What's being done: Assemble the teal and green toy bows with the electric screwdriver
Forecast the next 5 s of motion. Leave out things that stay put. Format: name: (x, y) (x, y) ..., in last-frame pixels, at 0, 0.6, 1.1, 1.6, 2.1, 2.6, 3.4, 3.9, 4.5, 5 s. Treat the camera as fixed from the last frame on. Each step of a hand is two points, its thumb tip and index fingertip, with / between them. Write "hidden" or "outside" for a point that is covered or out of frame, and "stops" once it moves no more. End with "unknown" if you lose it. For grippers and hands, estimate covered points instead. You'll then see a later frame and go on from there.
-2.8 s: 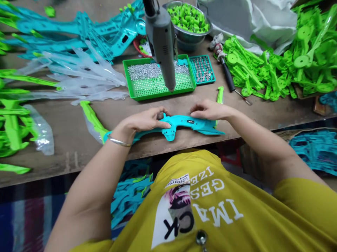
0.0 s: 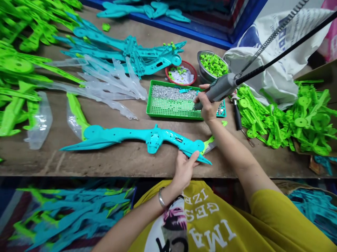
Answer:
teal and green toy bow: (154, 138) (155, 139) (156, 139) (155, 137) (155, 137) (155, 137) (155, 138) (158, 136) (156, 141) (175, 144)
gray electric screwdriver: (219, 90) (233, 89) (232, 116) (230, 153) (225, 92) (217, 88) (204, 131) (207, 119) (184, 99) (184, 99)
left hand: (200, 150)/(192, 147) (201, 149)/(193, 146) (203, 150)/(194, 144) (202, 150)/(193, 147) (201, 150)/(192, 145) (201, 150)/(191, 146) (202, 150)/(191, 143) (196, 146)/(194, 147) (94, 135)/(85, 134) (114, 151)/(107, 145)

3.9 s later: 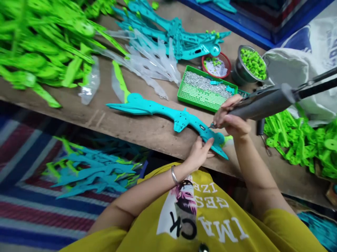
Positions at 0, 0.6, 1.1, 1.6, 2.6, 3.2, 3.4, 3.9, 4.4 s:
teal and green toy bow: (182, 120) (183, 122) (200, 130) (201, 136) (215, 134) (212, 137) stops
gray electric screwdriver: (258, 105) (237, 83) (237, 83) (237, 83) (237, 83) (237, 83) (237, 83) (241, 66) (227, 71)
left hand: (216, 138)/(211, 138) (135, 102)/(128, 100) (145, 122)/(137, 116) (146, 131)/(143, 125) (164, 137)/(159, 139) (164, 134)/(161, 136) (162, 131)/(161, 132) (159, 129)/(162, 130) (158, 128)/(161, 131)
right hand: (221, 117)/(222, 107) (208, 127)/(223, 116) (216, 141)/(212, 135) (155, 123)/(164, 126) (162, 112)/(172, 122) (187, 115)/(192, 125) (202, 111)/(208, 121) (212, 81)/(216, 79) (208, 71)/(210, 77)

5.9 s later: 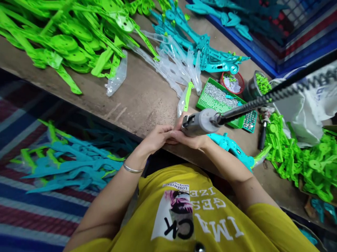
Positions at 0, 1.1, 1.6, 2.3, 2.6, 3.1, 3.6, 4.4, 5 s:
gray electric screwdriver: (200, 123) (291, 108) (304, 119) (308, 132) (307, 133) (308, 132) (310, 127) (287, 111) (303, 116)
right hand: (167, 136)/(177, 132) (250, 105)/(251, 103) (264, 114)/(263, 112) (266, 122)/(260, 118) (265, 122)/(259, 118) (265, 122)/(258, 117) (267, 118)/(263, 114) (257, 104)/(253, 106) (270, 108)/(266, 107)

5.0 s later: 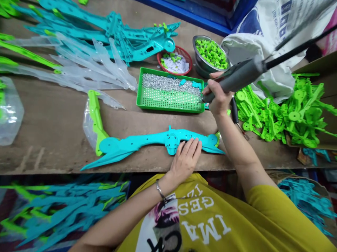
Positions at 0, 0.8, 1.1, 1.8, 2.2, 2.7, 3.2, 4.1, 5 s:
gray electric screwdriver: (237, 77) (228, 101) (225, 110) (222, 79) (257, 88) (263, 129) (247, 124) (224, 80) (241, 78)
left hand: (195, 154)/(201, 143) (196, 153)/(201, 143) (195, 154)/(201, 143) (195, 154)/(200, 143) (195, 154)/(200, 145) (195, 155)/(203, 144) (196, 154)/(203, 145) (176, 153)/(163, 134) (176, 153)/(165, 135)

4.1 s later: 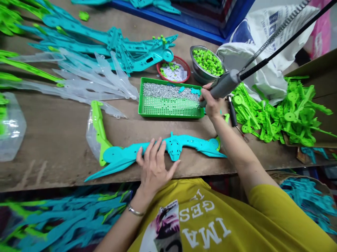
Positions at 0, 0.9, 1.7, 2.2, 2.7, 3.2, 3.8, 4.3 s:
gray electric screwdriver: (222, 87) (238, 86) (236, 89) (235, 91) (222, 86) (233, 86) (191, 121) (199, 85)
right hand: (201, 86)/(204, 88) (209, 88)/(211, 88) unknown

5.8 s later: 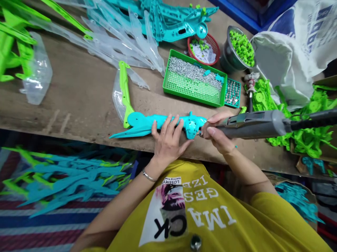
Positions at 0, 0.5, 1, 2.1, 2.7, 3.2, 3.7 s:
gray electric screwdriver: hidden hidden hidden (229, 67) (232, 72) (194, 101) (219, 56)
left hand: (191, 139)/(184, 120) (191, 139)/(185, 120) (191, 140)/(185, 120) (188, 140)/(192, 130) stops

